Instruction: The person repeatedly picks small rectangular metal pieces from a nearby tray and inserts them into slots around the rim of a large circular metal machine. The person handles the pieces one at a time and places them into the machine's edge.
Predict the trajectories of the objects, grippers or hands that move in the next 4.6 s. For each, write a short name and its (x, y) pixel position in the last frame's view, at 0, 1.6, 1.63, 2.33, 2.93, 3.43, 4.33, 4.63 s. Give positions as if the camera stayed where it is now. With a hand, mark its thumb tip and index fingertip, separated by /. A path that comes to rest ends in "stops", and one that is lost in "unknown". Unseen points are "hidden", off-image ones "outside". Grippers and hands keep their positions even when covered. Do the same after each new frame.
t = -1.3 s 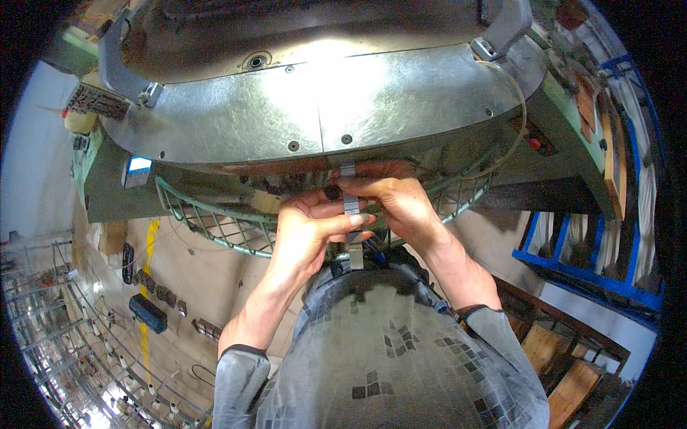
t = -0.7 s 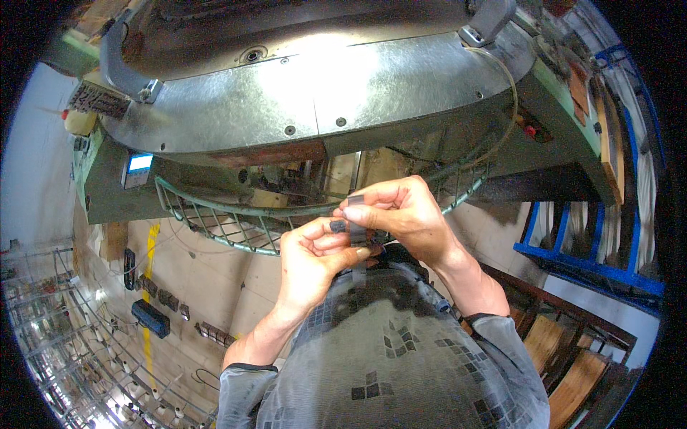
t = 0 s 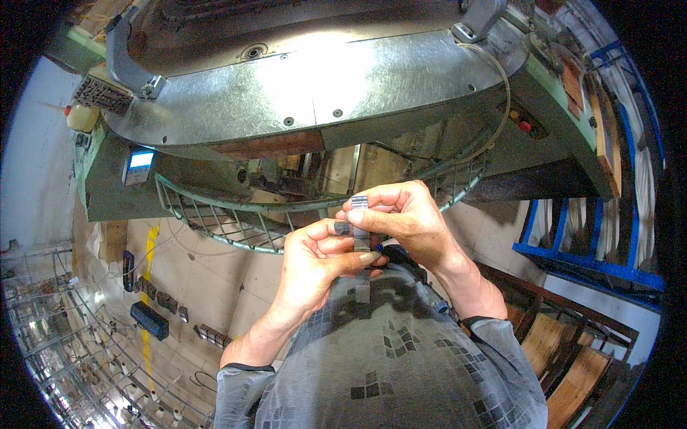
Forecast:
bundle of metal knitting needles: (362, 247) (348, 224) (348, 224) (323, 168) outside outside outside hidden
left hand: (367, 253)/(364, 229) (350, 236)/(345, 213) (348, 235)/(343, 213) (337, 180)/(310, 144) outside outside outside outside
right hand: (354, 215)/(346, 211) (387, 179)/(341, 201) (386, 178)/(340, 201) (345, 198)/(335, 163) (358, 6)/(354, 3) outside outside outside

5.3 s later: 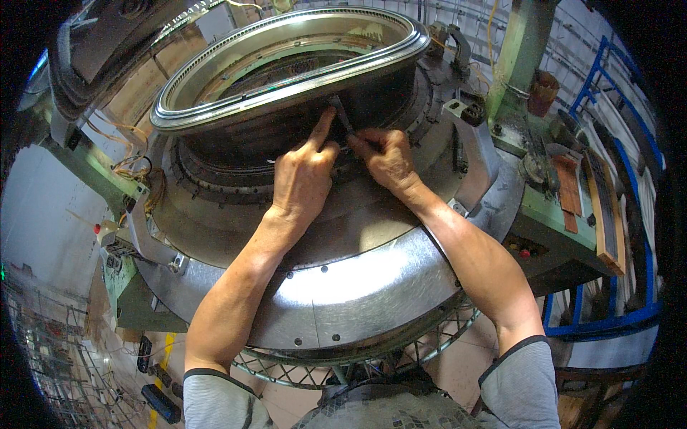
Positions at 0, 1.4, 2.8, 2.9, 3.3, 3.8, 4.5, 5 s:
small flat batch of needles: (343, 116) (344, 116) (345, 118) (345, 118) (342, 120) (343, 130) hidden hidden
left hand: (314, 162)/(327, 153) (315, 164)/(328, 156) (318, 159)/(330, 153) (325, 153)/(329, 153) (312, 158)/(331, 137) (313, 156)/(323, 148) (305, 137)/(329, 104) (316, 159)/(319, 142)
right hand: (348, 141)/(350, 139) (349, 140)/(352, 137) (348, 137)/(354, 136) (348, 137)/(354, 136) (350, 143)/(354, 142) (360, 170)/(364, 167) (341, 125)/(351, 124) (336, 116)/(352, 116)

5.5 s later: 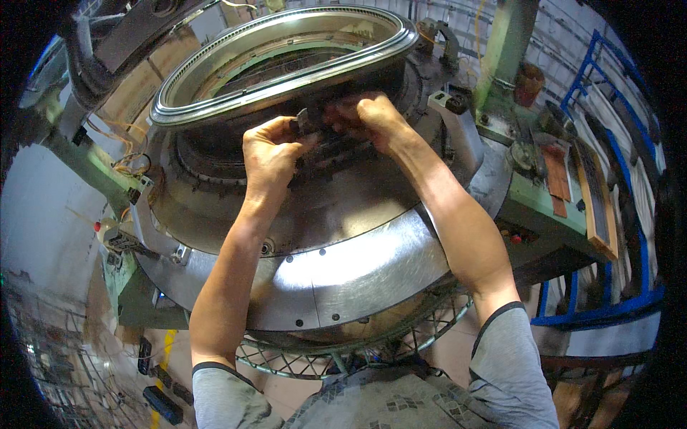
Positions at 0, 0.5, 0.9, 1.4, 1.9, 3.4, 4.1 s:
bundle of metal knitting needles: (304, 129) (310, 137) (324, 135) (346, 126) (343, 137) hidden hidden
left hand: (314, 139)/(313, 128) (311, 142)/(309, 134) (316, 136)/(320, 134) (330, 132)/(338, 120) (321, 146)/(335, 134) (324, 147)/(334, 140) (324, 149)/(331, 141)
right hand: (336, 102)/(327, 103) (315, 158)/(313, 153) (335, 155)/(332, 159) (361, 131)/(356, 127) stops

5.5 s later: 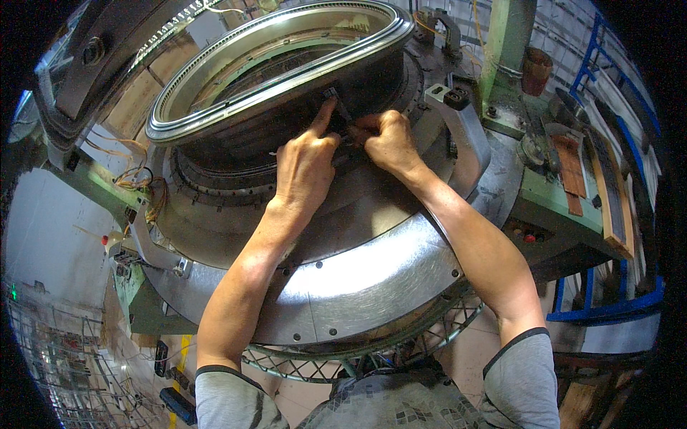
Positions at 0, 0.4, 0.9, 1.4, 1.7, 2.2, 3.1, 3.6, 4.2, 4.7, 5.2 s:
small flat batch of needles: (341, 107) (342, 107) (342, 107) (341, 108) (342, 108) (342, 108) (342, 108) (342, 109) (341, 117) (346, 122) hidden
left hand: (320, 152)/(328, 145) (320, 152)/(329, 146) (317, 155)/(330, 146) (317, 154)/(328, 147) (317, 153)/(329, 147) (318, 153)/(328, 147) (320, 152)/(328, 148) (319, 151)/(330, 146) (308, 145)/(332, 101) (317, 146)/(316, 152) (302, 133)/(329, 82)
right hand: (356, 129)/(353, 126) (354, 130)/(353, 124) (356, 130)/(355, 126) (356, 129)/(354, 126) (356, 129)/(354, 125) (356, 128)/(356, 124) (355, 127)/(356, 123) (358, 127)/(359, 123) (352, 145)/(355, 141) (365, 150)/(376, 155) (340, 112)/(353, 111)

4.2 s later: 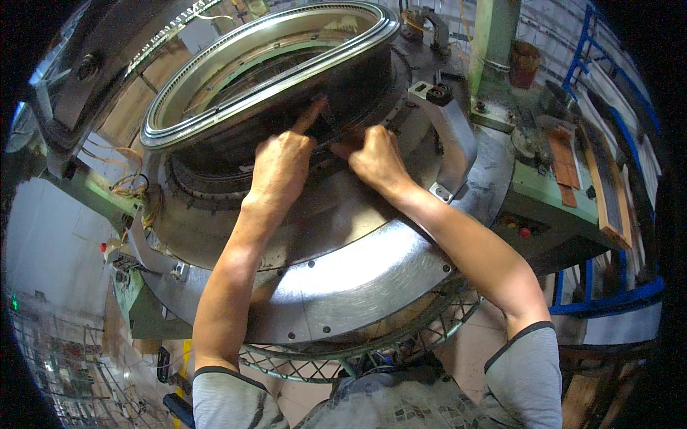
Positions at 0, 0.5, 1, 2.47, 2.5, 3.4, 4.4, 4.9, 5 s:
bundle of metal knitting needles: hidden hidden hidden (278, 150) (274, 149) (329, 124) hidden hidden hidden
left hand: (298, 147)/(320, 104) (307, 148)/(307, 154) (292, 135)/(316, 84) (287, 149)/(282, 142) (286, 148)/(280, 141) (336, 127)/(330, 116) (337, 145)/(338, 122) (341, 147)/(342, 126) (342, 147)/(341, 126)
right hand: (341, 146)/(345, 142) (355, 150)/(366, 155) (329, 113)/(342, 112) (331, 119)/(328, 115) (335, 118)/(335, 113) (344, 146)/(335, 144) (360, 122)/(351, 122) stops

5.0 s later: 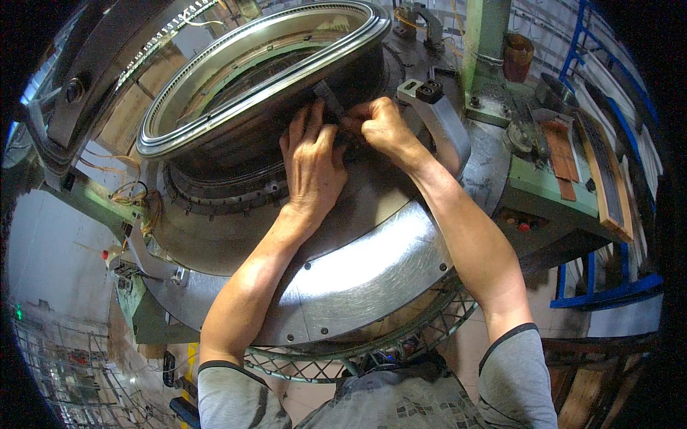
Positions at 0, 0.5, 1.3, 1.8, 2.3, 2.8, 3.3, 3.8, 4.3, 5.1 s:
left hand: (335, 149)/(334, 128) (328, 130)/(313, 114) (328, 134)/(331, 127) (316, 152)/(323, 141) stops
right hand: (351, 122)/(342, 120) (336, 131)/(333, 135) (351, 123)/(345, 117) stops

